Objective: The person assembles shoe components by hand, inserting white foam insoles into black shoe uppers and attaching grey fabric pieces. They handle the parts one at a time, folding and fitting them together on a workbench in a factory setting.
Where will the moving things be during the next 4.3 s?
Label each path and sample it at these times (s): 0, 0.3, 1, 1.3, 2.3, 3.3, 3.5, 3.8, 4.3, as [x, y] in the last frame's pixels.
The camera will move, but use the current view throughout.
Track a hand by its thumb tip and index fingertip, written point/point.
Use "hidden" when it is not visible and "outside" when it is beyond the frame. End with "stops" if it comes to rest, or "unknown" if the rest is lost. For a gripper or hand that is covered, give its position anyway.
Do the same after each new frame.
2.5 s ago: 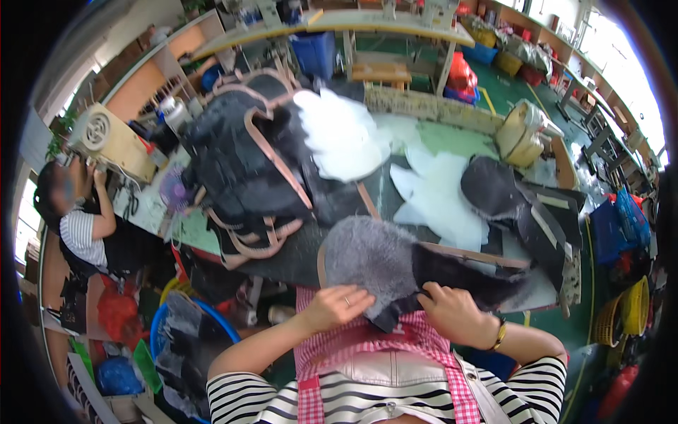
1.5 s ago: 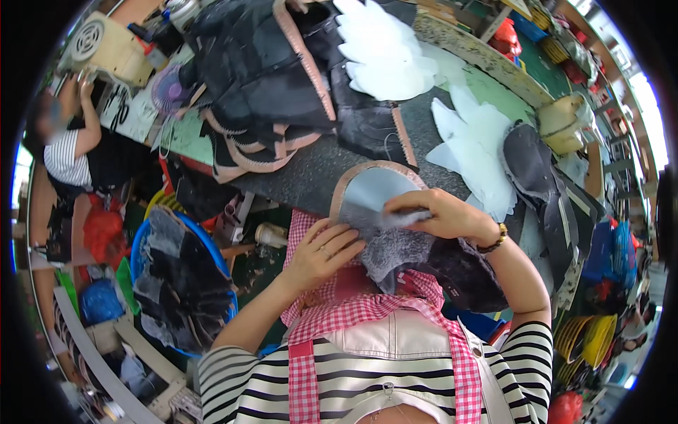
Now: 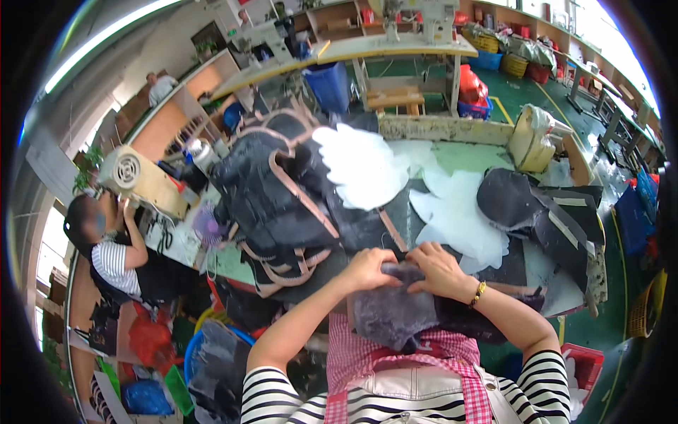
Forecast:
black shoe upper with grey fur lining: [424, 305] [430, 305] [409, 317] [409, 310] [398, 319] [374, 323] [379, 321] [375, 329] [394, 316]
left hand: [395, 283]/[392, 264] [371, 290]/[372, 282] [389, 317]/[383, 300] [391, 311]/[384, 295] [368, 332]/[381, 315] [394, 301]/[381, 297] stops
right hand: [412, 289]/[411, 261] [433, 283]/[430, 271] [411, 306]/[407, 287] [421, 298]/[414, 269] [429, 292]/[418, 286] [424, 296]/[419, 270] [422, 295]/[416, 273] [413, 288]/[419, 271] [440, 273]/[449, 263]

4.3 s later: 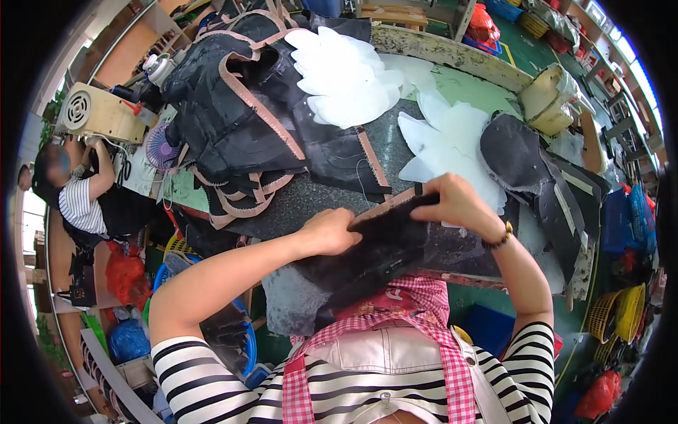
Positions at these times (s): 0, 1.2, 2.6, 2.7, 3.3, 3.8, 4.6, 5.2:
black shoe upper with grey fur lining: [360, 260] [350, 260] [327, 200] [323, 204] [300, 273] [323, 260] [294, 245] [257, 209]
left hand: [358, 240]/[345, 232] [347, 233]/[338, 225] [289, 185]/[282, 166] [288, 183]/[282, 163] [323, 215]/[300, 180] [321, 221]/[310, 194] [293, 211]/[278, 184] [242, 183]/[241, 175]
right hand: [418, 219]/[431, 207] [420, 208]/[444, 174] [457, 256]/[449, 229] [463, 257]/[451, 219] [325, 181]/[301, 128] [318, 188]/[312, 174] [269, 171]/[264, 102] [311, 252]/[298, 217]

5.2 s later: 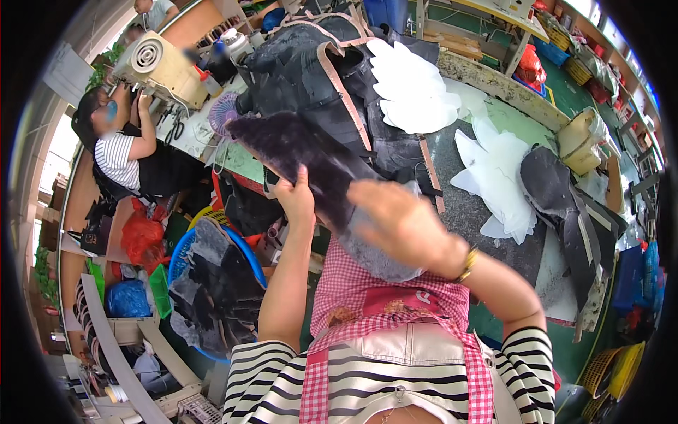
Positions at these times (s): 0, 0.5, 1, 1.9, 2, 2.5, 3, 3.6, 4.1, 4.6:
black shoe upper with grey fur lining: [323, 180] [286, 208] [227, 288] [206, 288] stops
black shoe upper with tan trim: [309, 79] [309, 79] [309, 79] [275, 29] [340, 5] [389, 170] [391, 160] [383, 168] [378, 176] [397, 195]
translucent white toe stiffener: hidden hidden hidden hidden hidden [481, 156] [492, 153] [450, 211] [459, 205] [478, 199]
left hand: [302, 163]/[302, 157] [238, 205]/[240, 196] [237, 316]/[232, 317] outside outside [369, 190]/[394, 185] [448, 180]/[447, 157] [425, 229]/[419, 225] [395, 234]/[395, 196] [371, 109]/[375, 100]
right hand: [366, 227]/[362, 193] [460, 208]/[453, 199] [433, 206]/[427, 199] [508, 217]/[506, 205] [515, 204]/[514, 193] [492, 169]/[493, 168] [486, 139]/[485, 127] [470, 218]/[477, 217] [480, 215]/[492, 211] [409, 127]/[412, 113]

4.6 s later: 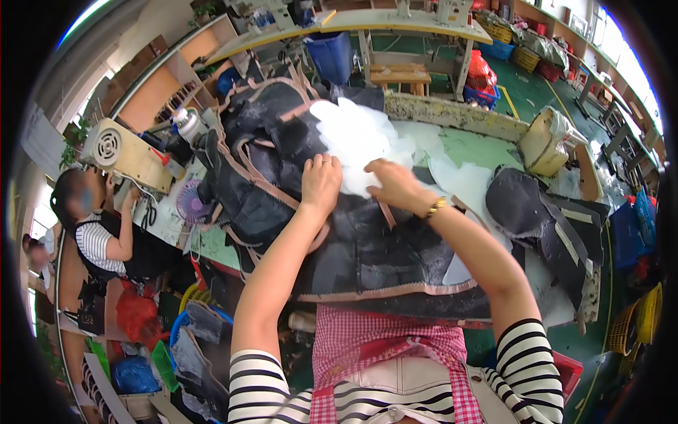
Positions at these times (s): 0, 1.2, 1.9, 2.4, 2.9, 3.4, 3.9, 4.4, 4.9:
black shoe upper with tan trim: [371, 260] [371, 260] [371, 260] [371, 277] [371, 269] [378, 274] [362, 281] [416, 314] [399, 262]
white notched heel insert: hidden [358, 172] [475, 177] [366, 248] [358, 276] [369, 275] hidden hidden hidden
left hand: [331, 177]/[334, 167] [342, 141]/[331, 135] [380, 258]/[380, 221] [361, 298]/[366, 279] [332, 280]/[332, 285] [338, 305]/[344, 287] [357, 299]/[355, 279] [412, 331]/[395, 295] [392, 269]/[404, 283]
right hand: [371, 188]/[371, 172] [344, 164]/[349, 151] [507, 190]/[498, 172] [390, 267]/[388, 242] [372, 297]/[368, 279] [370, 298]/[366, 285] [376, 285]/[377, 282] [457, 235]/[430, 215] [425, 283]/[419, 252]

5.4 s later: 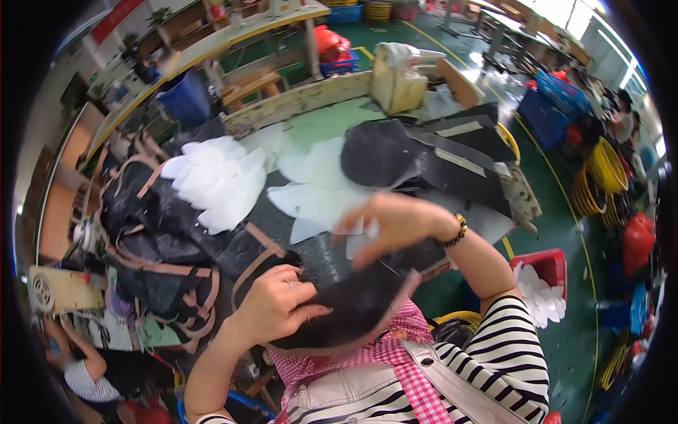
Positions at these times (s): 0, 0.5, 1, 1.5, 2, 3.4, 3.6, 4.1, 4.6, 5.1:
black shoe upper with tan trim: [334, 302] [353, 240] [371, 280] [317, 310] [322, 313] [357, 333] [356, 329] [349, 323] [347, 323] [320, 331]
black and grey fur lining: [413, 159] [424, 153] [512, 122] [329, 228] [399, 154] [385, 156] stops
black and grey fur lining: hidden hidden [511, 187] [386, 215] [327, 243] [362, 278] [361, 276] [364, 275] [349, 283] [321, 309]
left hand: [326, 313]/[312, 297] [361, 225]/[368, 164] [349, 287]/[340, 277] [322, 308]/[311, 304] [320, 300]/[311, 294] [358, 299]/[341, 299] [358, 296]/[341, 296] [358, 288]/[341, 288] [364, 299]/[350, 290] [324, 330]/[303, 309]
right hand: [372, 254]/[343, 225] [423, 156]/[420, 153] [491, 141]/[489, 119] [341, 214]/[331, 219] [437, 139]/[435, 139] [406, 282]/[418, 278] [406, 280]/[418, 279] [404, 280]/[415, 275] [374, 287]/[372, 271] [382, 304]/[372, 293]

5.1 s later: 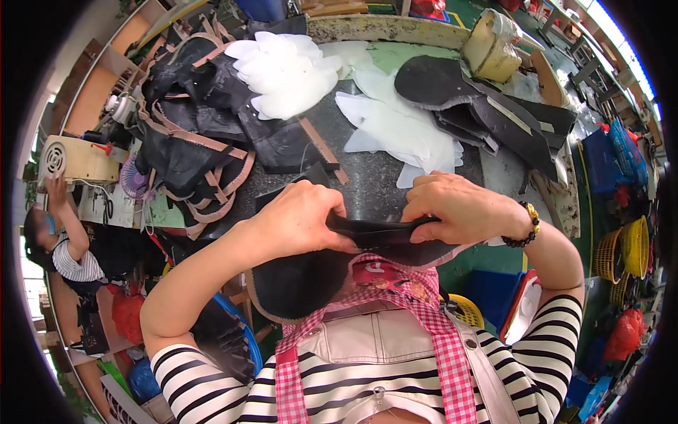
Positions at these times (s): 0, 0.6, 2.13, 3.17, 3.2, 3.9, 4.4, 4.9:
black shoe upper with tan trim: [344, 249] [356, 260] [355, 246] [341, 275] [340, 276] [340, 258] [344, 260] [325, 268]
black and grey fur lining: [355, 225] [362, 222] [348, 187] [344, 231] [342, 233] [315, 218] [301, 216] [291, 227]
left hand: [349, 249]/[335, 220] [364, 242]/[341, 226] [313, 216]/[307, 191] [308, 241]/[309, 210] [305, 244]/[306, 218] [304, 251]/[284, 231] [276, 244]/[268, 222] [283, 212]/[289, 223]
right hand: [421, 241]/[414, 227] [404, 223]/[400, 214] [389, 244]/[410, 202] [346, 266]/[385, 228] [340, 268]/[383, 231] [323, 253]/[357, 206] [320, 241]/[347, 206] [315, 227]/[307, 211]

